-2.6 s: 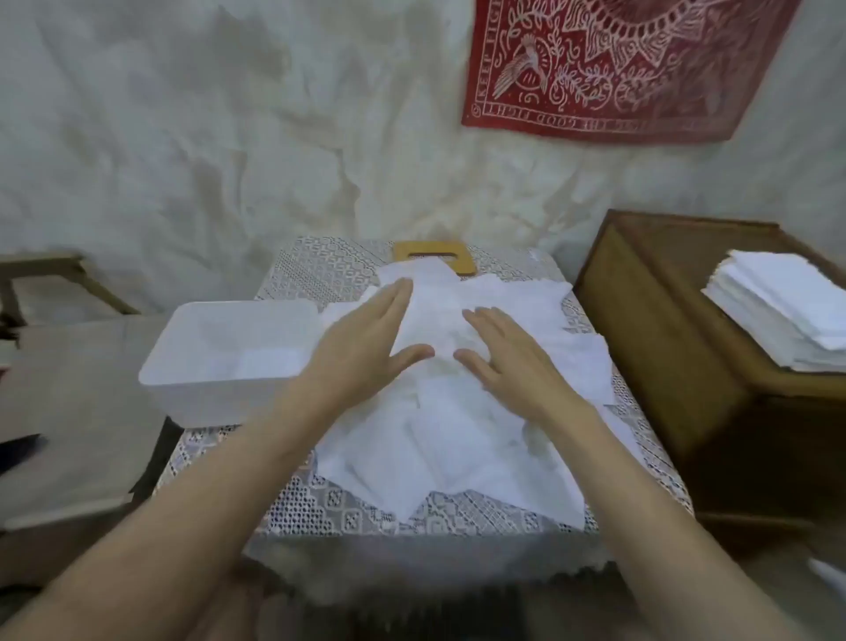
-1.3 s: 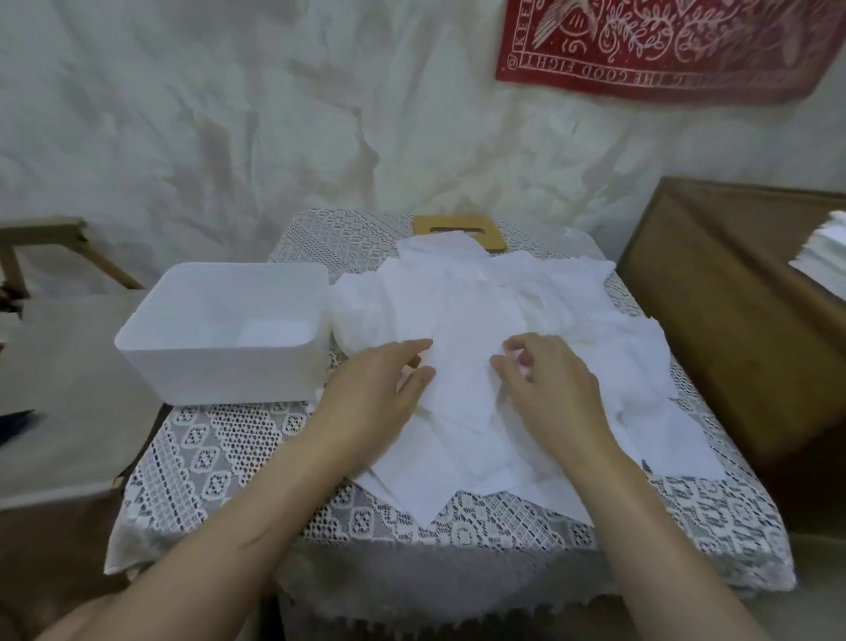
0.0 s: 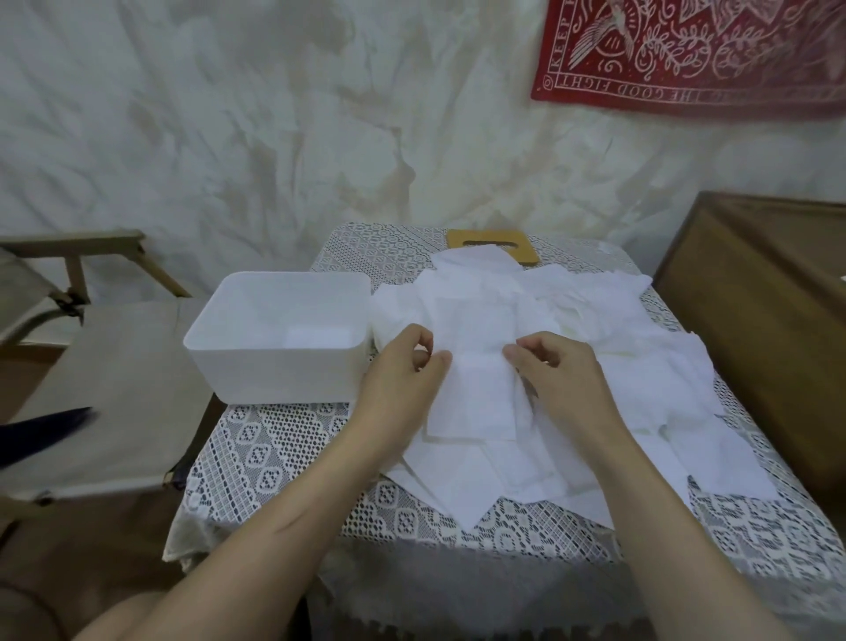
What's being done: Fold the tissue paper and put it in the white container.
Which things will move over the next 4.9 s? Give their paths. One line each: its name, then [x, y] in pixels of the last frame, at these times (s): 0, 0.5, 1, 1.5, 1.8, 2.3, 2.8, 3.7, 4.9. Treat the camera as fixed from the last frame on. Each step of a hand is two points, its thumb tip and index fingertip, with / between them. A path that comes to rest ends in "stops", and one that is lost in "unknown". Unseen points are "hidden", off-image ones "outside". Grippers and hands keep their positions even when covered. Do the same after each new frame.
stack of folded white tissues: [472, 370] [452, 373] [436, 368] [438, 379] [467, 379] [470, 378] [467, 373] [444, 367] [463, 377]
white tissue sheet: hidden [519, 375] [531, 348] [505, 359] [477, 374] hidden hidden hidden hidden
white tissue sheet: hidden hidden hidden hidden hidden hidden hidden [513, 358] [472, 375]
left hand: [444, 353]/[433, 362] [442, 356]/[451, 355] [423, 341]/[437, 347] [439, 335]/[452, 347] [432, 334]/[455, 346] [453, 354]/[465, 358] [457, 355]/[467, 353] [433, 350]/[441, 350] [435, 328]/[459, 336]
right hand: [506, 347]/[506, 357] [535, 357]/[539, 367] [559, 329]/[549, 334] [524, 349]/[512, 346] [500, 353]/[502, 360] [491, 357]/[494, 362] [493, 362]/[500, 369] [526, 332]/[519, 332] [497, 342]/[495, 349]

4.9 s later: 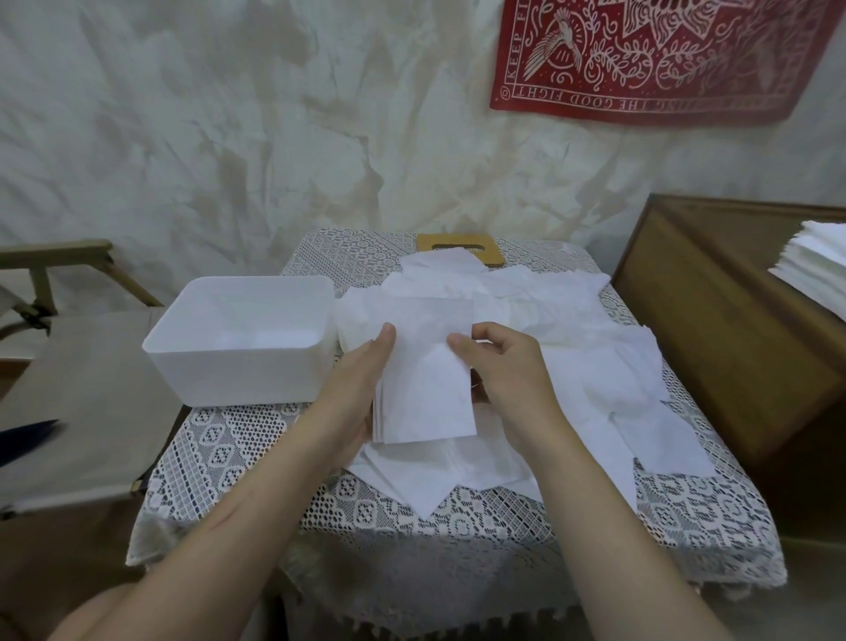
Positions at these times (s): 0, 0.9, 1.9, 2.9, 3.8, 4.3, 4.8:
stack of folded white tissues: [420, 373] [411, 370] [394, 364] [395, 357] [407, 353] [427, 350] [428, 347]
white tissue sheet: hidden [487, 367] [467, 365] [468, 350] [519, 308] [452, 343] hidden
left hand: [392, 326]/[419, 334] [404, 362]/[408, 360] [386, 354]/[397, 349] [385, 343]/[395, 340] [386, 326]/[407, 330] [394, 301]/[428, 308] [412, 324]/[432, 317]
right hand: [451, 338]/[450, 344] [479, 362]/[477, 368] [483, 339]/[492, 363] [475, 345]/[471, 344] [540, 302]/[531, 295] [472, 319]/[464, 319] [452, 312]/[452, 308]

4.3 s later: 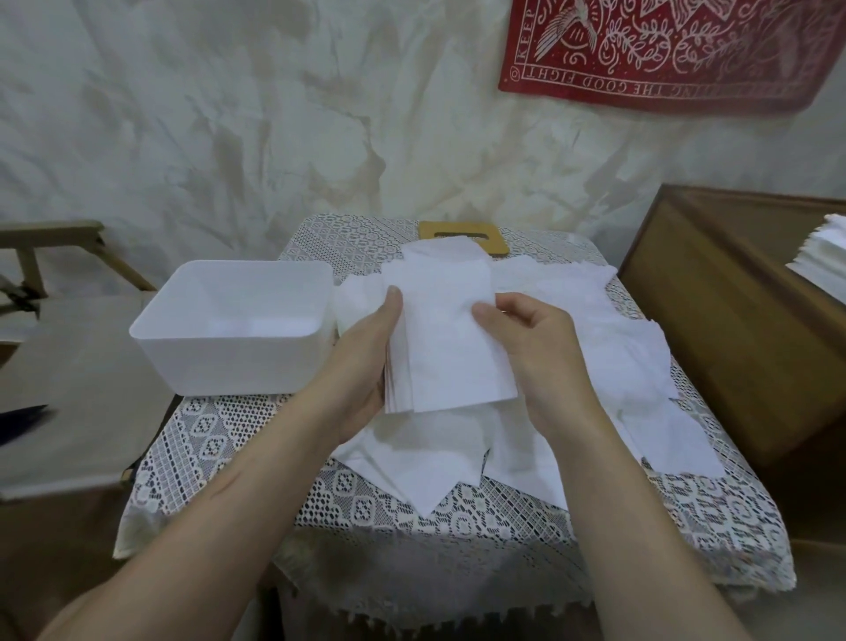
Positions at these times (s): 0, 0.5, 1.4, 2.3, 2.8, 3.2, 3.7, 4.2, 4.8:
stack of folded white tissues: [430, 341] [431, 338] [398, 367] [406, 358] [397, 358] [402, 358] [414, 352] [424, 367] [426, 362]
white tissue sheet: hidden hidden hidden [476, 364] [475, 360] [489, 349] [512, 317] [455, 350] hidden
left hand: [396, 290]/[431, 298] [415, 314]/[436, 307] [391, 353]/[403, 344] [398, 342]/[407, 333] [388, 343]/[398, 335] [393, 344]/[402, 334] [397, 332]/[412, 324] [402, 322]/[419, 321] [414, 340]/[427, 334]
right hand: [478, 310]/[470, 310] [457, 302]/[458, 298] [456, 438]/[456, 407] [482, 362]/[466, 321] [478, 364]/[483, 361] [492, 339]/[545, 362] [523, 317]/[511, 306] [483, 340]/[478, 346] [453, 345]/[462, 336]

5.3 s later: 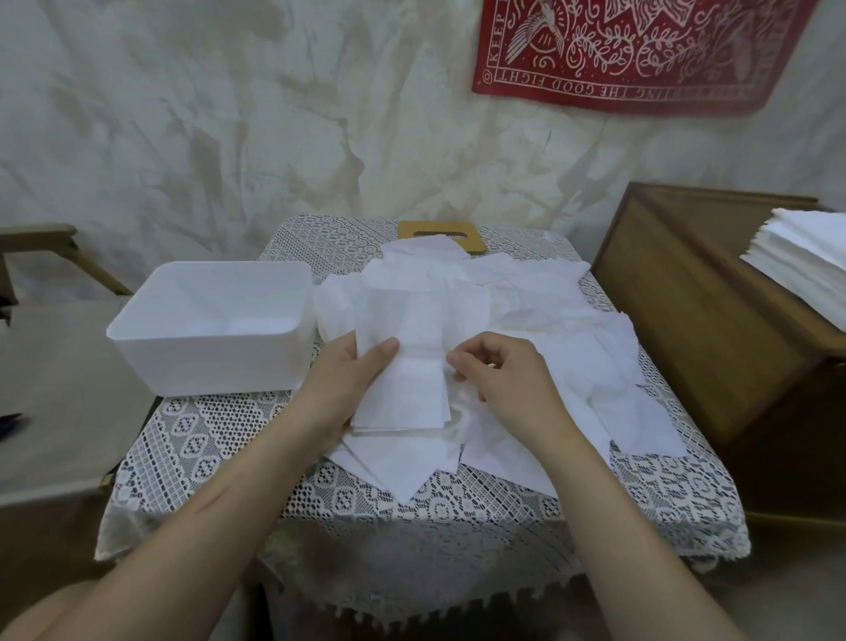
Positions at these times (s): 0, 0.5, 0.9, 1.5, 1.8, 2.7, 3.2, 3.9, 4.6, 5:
stack of folded white tissues: [402, 359] [396, 359] [382, 355] [384, 362] [385, 362] [380, 354] [391, 359] [415, 368] [409, 361] [380, 362]
white tissue sheet: hidden [472, 369] [461, 351] [467, 364] [468, 354] [476, 371] [488, 352] [423, 368] hidden hidden
left hand: [393, 340]/[403, 342] [386, 340]/[395, 337] [372, 334]/[381, 327] [379, 341]/[386, 335] [380, 342]/[387, 338] [373, 334]/[387, 330] [373, 337]/[390, 335] [400, 336]/[417, 329] [398, 345]/[403, 341] [367, 342]/[373, 336]
right hand: [450, 352]/[452, 363] [474, 407]/[474, 403] [484, 324]/[479, 328] [466, 393]/[475, 374] [477, 386]/[474, 353] [484, 330]/[484, 330] [519, 331]/[511, 326] [449, 345]/[449, 339] [437, 352]/[439, 360] [444, 328]/[452, 334]

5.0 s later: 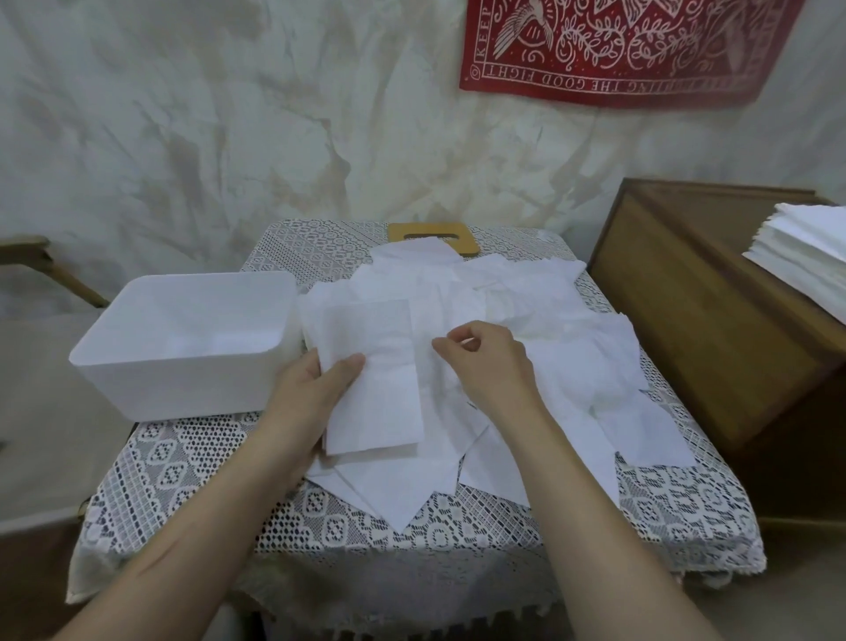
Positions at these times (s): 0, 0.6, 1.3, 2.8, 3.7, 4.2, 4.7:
stack of folded white tissues: [371, 377] [367, 374] [368, 389] [381, 380] [383, 382] [391, 395] [391, 395]
white tissue sheet: [443, 346] [451, 345] [460, 361] [490, 411] [498, 436] [512, 417] [482, 390]
left hand: [357, 356]/[363, 348] [350, 355]/[361, 353] [355, 366]/[364, 365] [369, 362]/[378, 353] [374, 364]/[384, 360] [390, 377]/[358, 307] [435, 383]/[425, 370]
right hand: [438, 338]/[447, 344] [485, 369]/[478, 378] [492, 331]/[488, 326] [536, 351]/[532, 347] [539, 390]/[527, 372] [549, 350]/[535, 343] [507, 316]/[497, 309]

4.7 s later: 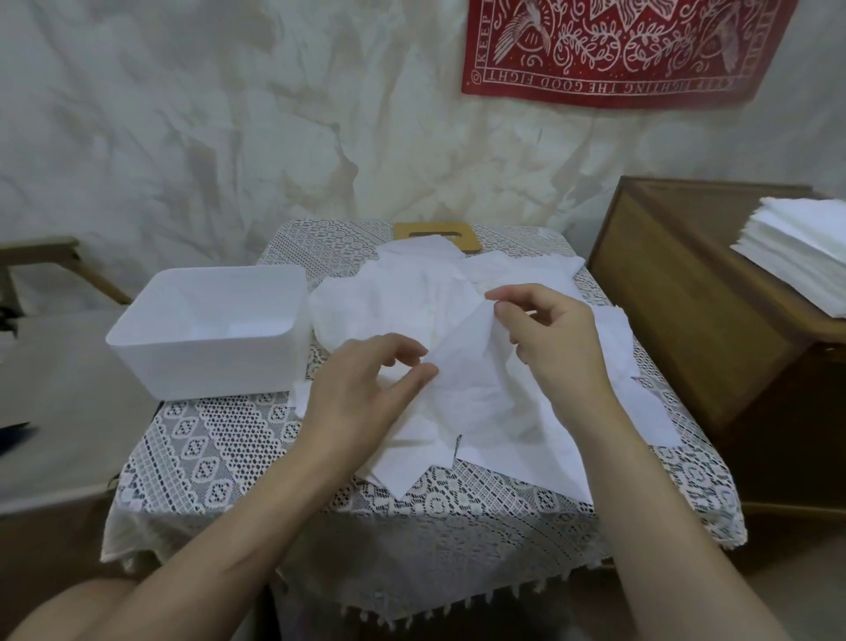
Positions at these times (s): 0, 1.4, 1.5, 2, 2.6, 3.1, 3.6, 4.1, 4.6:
stack of folded white tissues: [390, 377] [390, 377] [390, 377] [390, 377] [397, 378] [414, 375] [416, 376] [416, 373] [385, 363]
white tissue sheet: [476, 370] [458, 398] [455, 405] [468, 404] [483, 402] [471, 367] [424, 366] hidden hidden
left hand: [432, 364]/[424, 352] [424, 332]/[422, 345] [426, 343]/[425, 354] [377, 353]/[349, 325] [387, 352]/[380, 332] [390, 342]/[402, 331] [378, 322]/[412, 329] [402, 345]/[406, 333] [374, 343]/[382, 338]
right hand: [499, 303]/[489, 295] [452, 356]/[470, 370] [443, 367]/[455, 374] [466, 369]/[470, 377] [471, 367]/[476, 376] [459, 342]/[460, 347] [436, 334]/[436, 341] [435, 349]/[436, 355] [487, 352]/[488, 353]

